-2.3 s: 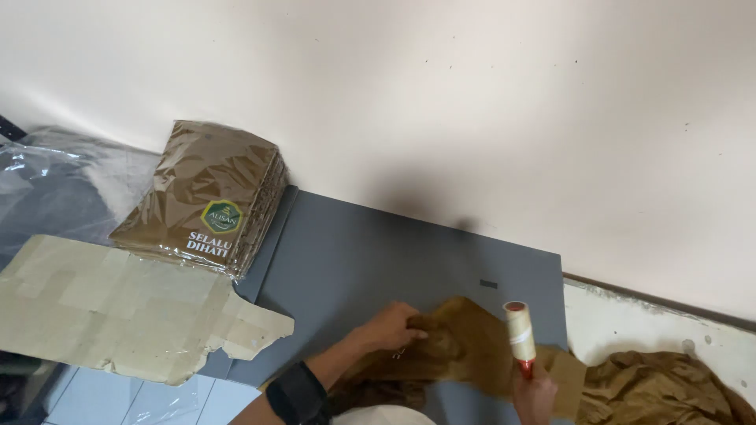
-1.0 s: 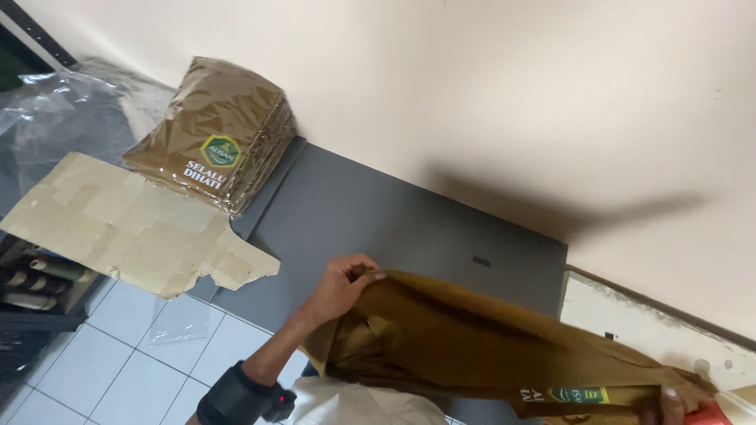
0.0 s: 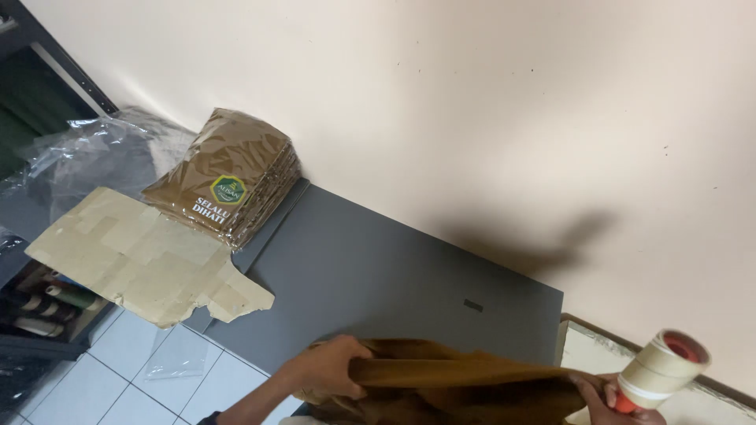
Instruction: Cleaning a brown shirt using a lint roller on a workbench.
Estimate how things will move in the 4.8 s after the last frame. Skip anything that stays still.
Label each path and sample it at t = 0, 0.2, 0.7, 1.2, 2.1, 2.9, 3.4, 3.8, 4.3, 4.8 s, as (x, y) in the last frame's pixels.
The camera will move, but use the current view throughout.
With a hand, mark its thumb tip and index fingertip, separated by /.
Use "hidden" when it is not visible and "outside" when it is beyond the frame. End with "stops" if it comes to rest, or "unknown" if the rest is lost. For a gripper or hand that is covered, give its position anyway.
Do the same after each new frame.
brown long-sleeved shirt with logo: (455, 384) (430, 364) (485, 360) (473, 353) (471, 318) (477, 323) (494, 324) (501, 325) (505, 324) (490, 333)
lint roller with red handle: (656, 375) (593, 314) (406, 365) (464, 375) (505, 332) (482, 323) (466, 316) (438, 319) (461, 271) (402, 320)
left hand: (359, 396)/(366, 365) (334, 334)/(332, 303) (328, 363)/(335, 337) (329, 302)/(333, 266) (327, 299)/(331, 267) (313, 312)/(310, 273) (299, 313)/(331, 300) (320, 308)/(325, 288) (324, 311)/(321, 275) (299, 308)/(301, 275)
right hand: (608, 390)/(608, 388) (556, 317)/(574, 323) (428, 384)/(426, 360) (467, 401)/(475, 396) (506, 347)/(526, 330) unknown

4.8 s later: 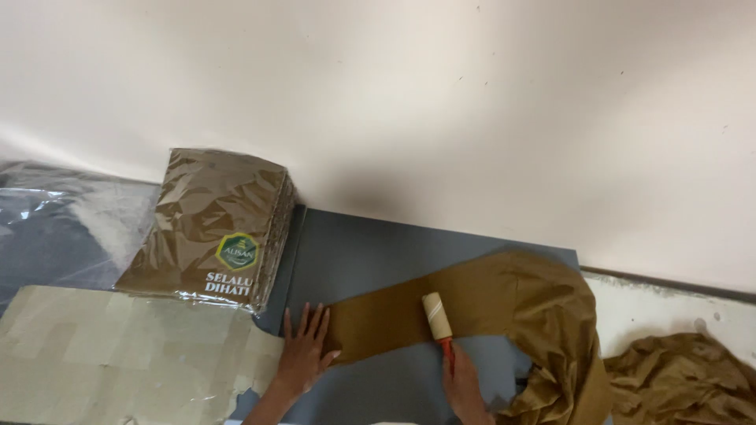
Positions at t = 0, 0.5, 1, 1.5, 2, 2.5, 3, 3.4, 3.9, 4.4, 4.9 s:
brown long-sleeved shirt with logo: (543, 313) (534, 315) (536, 304) (542, 310) (535, 304) (536, 298) (546, 296) (549, 305) (547, 306) (541, 306) (541, 306)
lint roller with red handle: (439, 322) (373, 344) (457, 312) (360, 350) (363, 336) (434, 293) (521, 279) (501, 285) (433, 308) (441, 300) (343, 356)
left hand: (336, 350)/(324, 312) (332, 358)/(316, 309) (338, 363)/(312, 303) (323, 360)/(311, 308) (329, 353)/(324, 338) (332, 357)/(325, 316) (330, 370)/(320, 325) (333, 371)/(318, 322) (327, 372)/(316, 321) (321, 360)/(311, 318) (309, 348)/(314, 322)
right hand: (445, 357)/(450, 343) (391, 382)/(395, 353) (445, 351)/(456, 346) (380, 397)/(382, 381) (380, 376)/(386, 360) (444, 336)/(452, 323) (521, 316)/(527, 315) (511, 323)/(517, 312) (438, 354)/(445, 341) (438, 346)/(447, 338) (376, 386)/(375, 371)

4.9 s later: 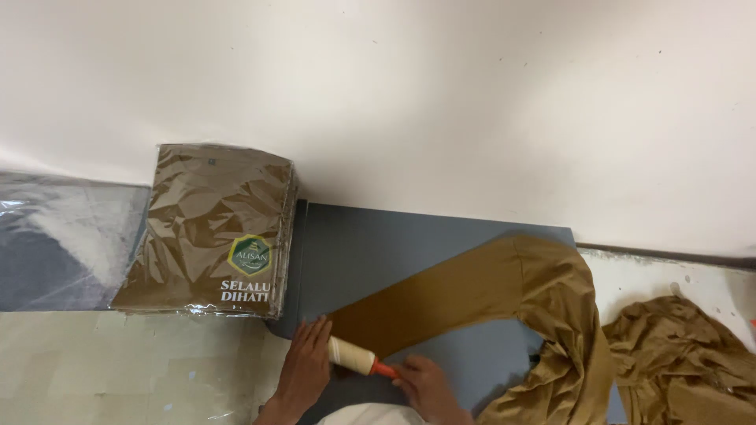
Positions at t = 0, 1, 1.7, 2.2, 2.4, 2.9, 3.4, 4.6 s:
lint roller with red handle: (358, 359) (429, 325) (378, 351) (399, 324) (383, 366) (500, 298) (492, 291) (486, 304)
left hand: (322, 354)/(325, 327) (337, 360)/(333, 332) (312, 366)/(313, 362) (328, 348)/(329, 336) (345, 347)/(351, 321) (353, 347)/(345, 328) (350, 355)/(344, 326) (340, 363)/(326, 321)
right hand: (395, 386)/(392, 370) (460, 354)/(461, 341) (422, 357)/(413, 342) (428, 356)/(430, 339) (424, 378)/(422, 361) (512, 339)/(519, 329) (510, 331)/(516, 321) (494, 347)/(500, 340)

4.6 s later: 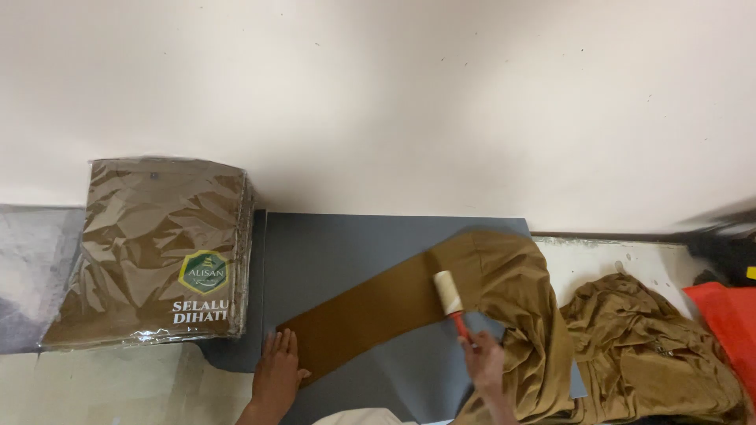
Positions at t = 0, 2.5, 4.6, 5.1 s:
brown long-sleeved shirt with logo: (506, 289) (480, 295) (366, 382) (369, 411)
lint roller with red handle: (450, 299) hidden hidden (438, 383)
left hand: (309, 374)/(292, 333) (387, 284)/(374, 281) (294, 366)/(299, 343) (290, 417)/(308, 382)

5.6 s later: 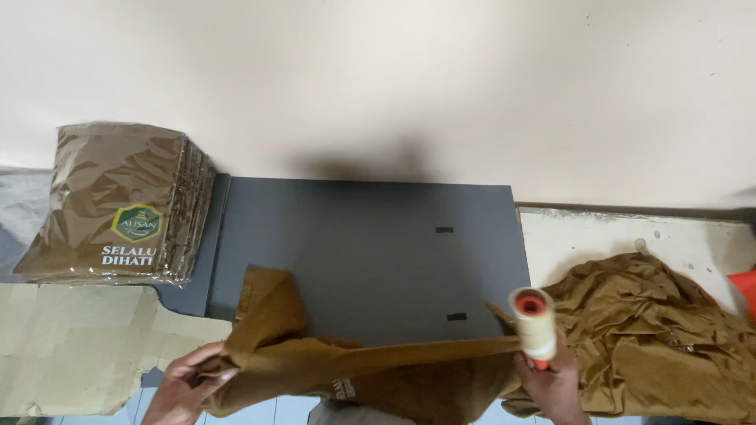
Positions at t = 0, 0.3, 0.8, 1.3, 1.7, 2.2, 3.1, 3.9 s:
brown long-sleeved shirt with logo: (378, 372) (357, 380) (341, 337) (364, 318) (387, 308) (391, 298) (384, 311) (387, 319)
lint roller with red handle: (535, 328) (549, 371) (443, 273) (475, 248) (490, 238) (464, 269) (469, 288) (472, 235)
left hand: (228, 382)/(233, 353) (161, 391)/(174, 375) (221, 280)/(220, 279) (246, 297)/(236, 304) (293, 273)/(275, 247) (267, 283)/(258, 262) (308, 331)/(297, 292) (282, 247)/(285, 232)
right hand: (513, 358)/(525, 328) (546, 370)/(556, 358) (438, 318)/(456, 300) (470, 285)/(481, 280) (486, 261)/(493, 266) (468, 297)/(476, 289) (481, 316)/(490, 298) (495, 264)/(492, 251)

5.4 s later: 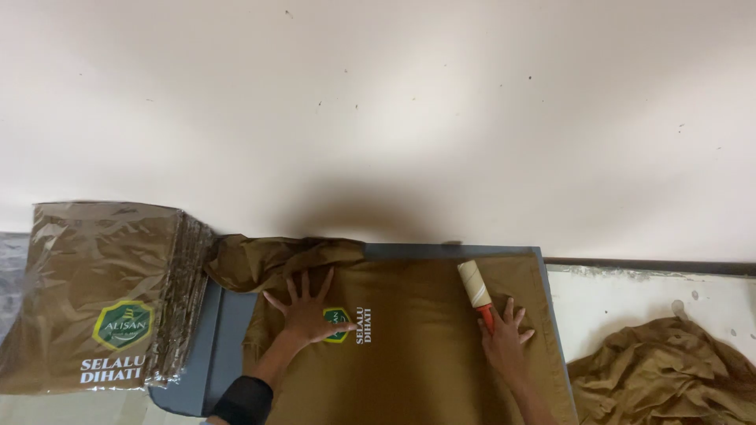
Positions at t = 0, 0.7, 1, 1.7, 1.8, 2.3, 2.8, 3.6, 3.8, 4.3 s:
brown long-sleeved shirt with logo: (408, 342) (404, 351) (400, 336) (391, 357) (395, 361) (396, 364) (398, 367) (403, 363) (408, 368) (400, 371)
lint roller with red handle: (477, 290) (419, 336) (414, 363) (426, 402) (443, 405) (489, 403) outside outside outside (630, 422)
left hand: (356, 329)/(329, 272) (338, 347)/(319, 307) (335, 372)/(336, 349) outside/(320, 382) outside/(320, 381) outside/(323, 376) outside/(325, 381) outside/(330, 375) (347, 413)/(326, 368) (324, 390)/(290, 352)
right hand: (481, 322)/(488, 304) (428, 370)/(444, 358) (431, 400)/(436, 381) (463, 424)/(462, 424) outside outside outside outside outside outside

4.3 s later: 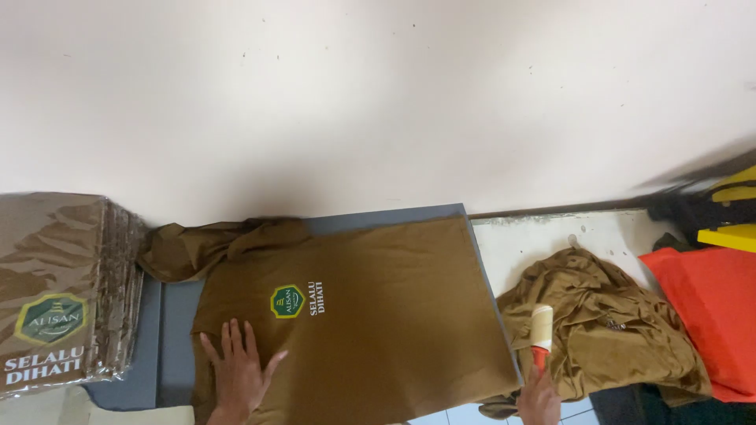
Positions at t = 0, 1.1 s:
lint roller with red handle: (541, 334) (396, 312)
left hand: (282, 354)/(243, 325) (291, 286)/(262, 256)
right hand: (531, 373)/(539, 366) (422, 341)/(425, 329)

